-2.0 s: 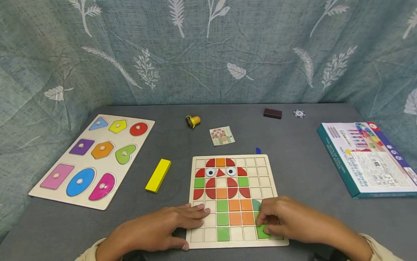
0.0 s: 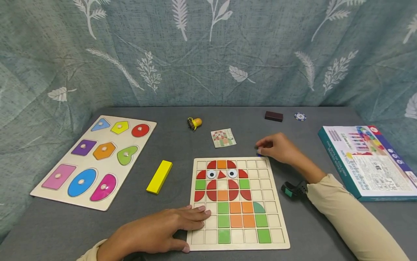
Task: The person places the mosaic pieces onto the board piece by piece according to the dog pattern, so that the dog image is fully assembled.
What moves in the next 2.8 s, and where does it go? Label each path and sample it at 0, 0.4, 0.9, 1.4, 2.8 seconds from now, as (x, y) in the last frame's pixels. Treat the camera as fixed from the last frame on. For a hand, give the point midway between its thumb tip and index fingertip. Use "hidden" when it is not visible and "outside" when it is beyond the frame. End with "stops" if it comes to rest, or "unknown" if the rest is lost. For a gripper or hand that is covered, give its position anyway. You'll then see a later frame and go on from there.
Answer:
small blue mosaic piece: (259, 153) (263, 151) (269, 148) (270, 149) (266, 191)
right hand: (248, 148) (253, 147) (258, 146) (259, 146) (256, 187)

